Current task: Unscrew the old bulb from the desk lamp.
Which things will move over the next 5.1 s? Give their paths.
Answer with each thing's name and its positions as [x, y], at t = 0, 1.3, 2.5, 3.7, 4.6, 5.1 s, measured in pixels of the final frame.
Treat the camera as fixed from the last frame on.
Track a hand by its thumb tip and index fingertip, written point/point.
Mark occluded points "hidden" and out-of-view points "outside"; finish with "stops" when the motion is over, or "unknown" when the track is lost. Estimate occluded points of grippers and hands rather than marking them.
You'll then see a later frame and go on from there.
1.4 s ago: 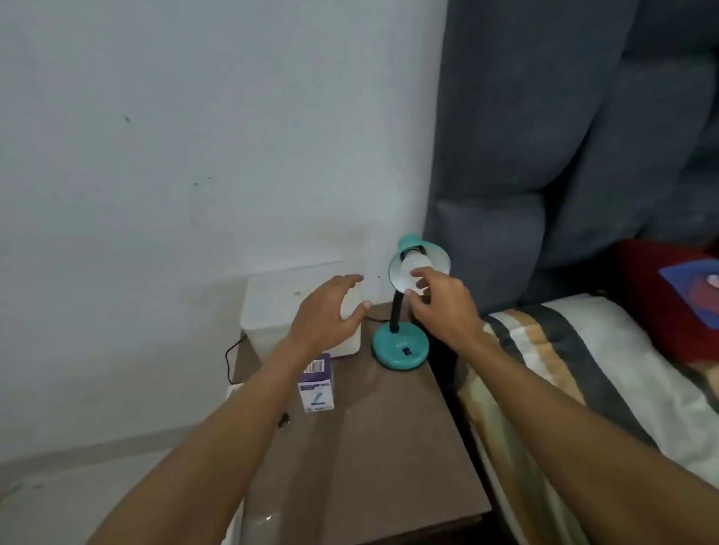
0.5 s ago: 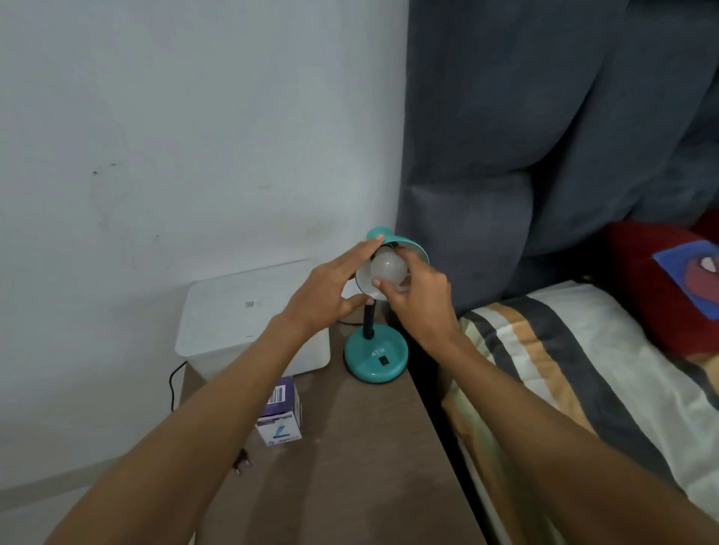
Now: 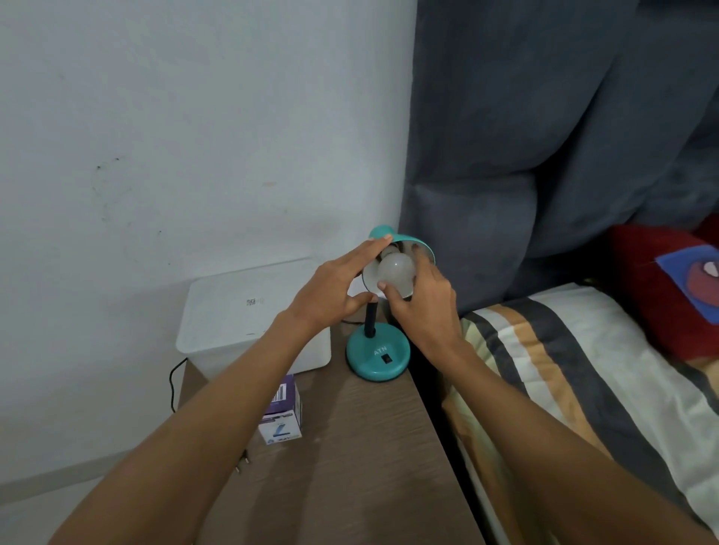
right hand: [384, 284]/[409, 249] [387, 286]/[407, 251] [383, 287]/[403, 253] [392, 290]/[404, 249] [394, 293]/[391, 252] [394, 292]/[401, 247]

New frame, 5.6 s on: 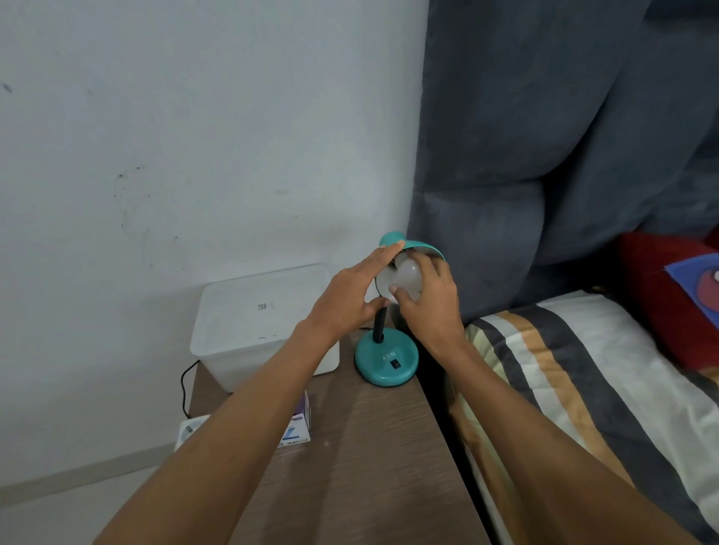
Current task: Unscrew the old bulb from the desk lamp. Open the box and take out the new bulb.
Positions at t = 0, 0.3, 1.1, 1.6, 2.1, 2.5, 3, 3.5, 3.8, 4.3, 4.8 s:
small white light bulb: [407, 273] [408, 272] [424, 305] [321, 412] [335, 424] [338, 421] [324, 434] [307, 450] stops
purple and white bulb carton: [298, 423] [298, 423] [298, 423] [298, 423] [286, 413] stops
left hand: [394, 301]/[399, 241] [393, 301]/[398, 240] [378, 328]/[370, 253] [293, 409]/[262, 350] [308, 428]/[268, 378] [310, 426]/[269, 378] [309, 425]/[267, 376] stops
right hand: [398, 285]/[411, 252] [407, 298]/[405, 254] [414, 318]/[424, 276] [344, 394]/[349, 352] [352, 422]/[361, 388] [354, 423]/[363, 386] [304, 398]/[300, 365] [290, 411]/[284, 384] [291, 407]/[286, 385] [287, 412]/[284, 384] [285, 395]/[284, 387]

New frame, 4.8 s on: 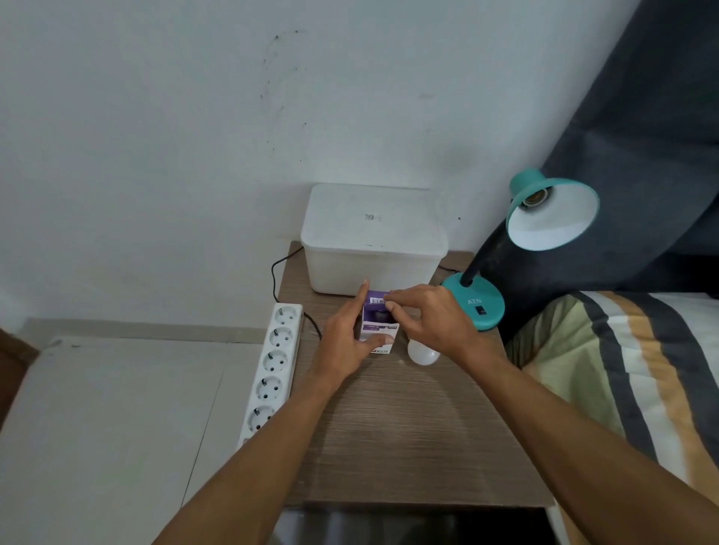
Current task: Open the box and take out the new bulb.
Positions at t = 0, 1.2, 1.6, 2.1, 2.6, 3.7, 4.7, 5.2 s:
large white LED bulb: hidden [378, 310] [378, 312] [385, 302] [415, 284] [423, 340] [417, 343] [438, 323]
purple and white bulb carton: [380, 321] [378, 325] [378, 326] [378, 323] [380, 321] [380, 323] [381, 324] [378, 297]
left hand: [390, 340]/[365, 281] [392, 342]/[366, 277] [391, 341]/[365, 277] [391, 340]/[366, 276] [390, 341]/[365, 278] [391, 325]/[354, 274] [385, 335]/[373, 292] [380, 306]/[373, 272]
right hand: [387, 303]/[384, 296] [377, 316]/[373, 300] [372, 314]/[374, 303] [383, 299]/[386, 289] [429, 251]/[422, 253] [399, 305]/[392, 295] [387, 318]/[393, 292] [428, 296]/[428, 295]

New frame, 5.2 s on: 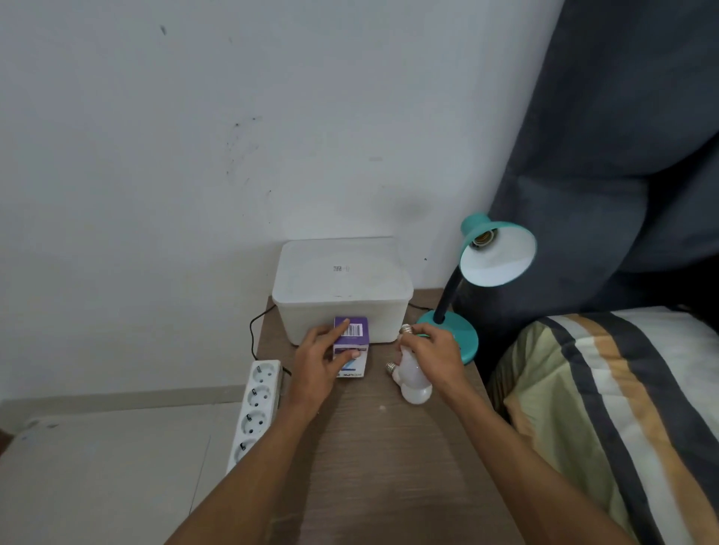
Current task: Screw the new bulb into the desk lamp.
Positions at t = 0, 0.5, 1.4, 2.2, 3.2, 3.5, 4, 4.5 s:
large white LED bulb: [411, 365] [444, 351] [507, 259] [501, 254] [507, 257] [501, 258] stops
purple and white bulb carton: [352, 345] [358, 331] stops
left hand: [355, 354]/[345, 321] [374, 352]/[336, 305] [483, 281]/[486, 223] [484, 278]/[486, 224] [484, 280]/[489, 224] [485, 277]/[488, 223] [478, 277]/[485, 224] [477, 278]/[486, 224]
right hand: [399, 339]/[399, 338] [437, 323]/[445, 312] [490, 271]/[523, 244] [492, 268]/[519, 237] [504, 249]/[525, 250] [490, 262]/[517, 250] [487, 259]/[515, 244] [484, 262]/[511, 244]

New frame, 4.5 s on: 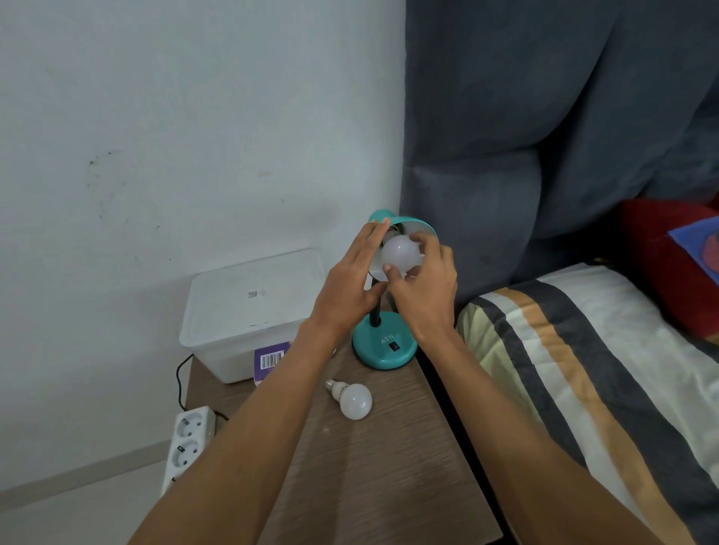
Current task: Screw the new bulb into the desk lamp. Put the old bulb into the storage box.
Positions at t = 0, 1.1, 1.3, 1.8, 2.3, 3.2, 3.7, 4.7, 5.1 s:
left hand: [388, 279]/[382, 223] [389, 279]/[383, 223] [387, 281]/[382, 222] [386, 282]/[383, 223] [385, 282]/[381, 223] [385, 282]/[383, 224] [384, 283]/[383, 224] [310, 287]/[278, 235] [221, 305]/[189, 288]
right hand: [386, 262]/[410, 239] [388, 264]/[411, 236] [397, 245]/[422, 241] [393, 249]/[419, 246] [400, 246]/[420, 248] [382, 261]/[407, 238] [384, 256]/[410, 235] [326, 245]/[327, 235] [292, 284]/[311, 259]

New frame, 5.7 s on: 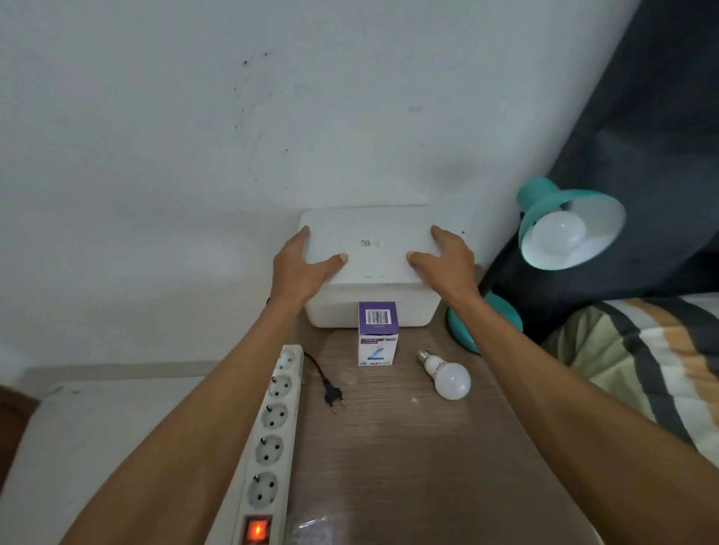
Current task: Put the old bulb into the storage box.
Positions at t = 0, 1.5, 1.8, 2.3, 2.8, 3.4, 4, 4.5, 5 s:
small white light bulb: [448, 378] [448, 378] [448, 378] [448, 378] [448, 378] [438, 368] [427, 265] [382, 259] [372, 273]
white storage box lid: [370, 244] [401, 500] stops
left hand: [345, 254]/[303, 228] [369, 528]/[316, 470] [370, 520]/[320, 469] [365, 465]/[330, 425] [342, 302]/[301, 271] [356, 276]/[310, 243] [360, 279]/[319, 242] [359, 277]/[315, 236] [359, 276]/[309, 233]
right hand: [411, 251]/[438, 228] [458, 514]/[489, 470] [455, 506]/[485, 463] [458, 464]/[478, 433] [436, 373]/[457, 340] [429, 365]/[433, 358] [417, 269]/[428, 245] [374, 268]/[380, 244] [374, 269]/[374, 252]

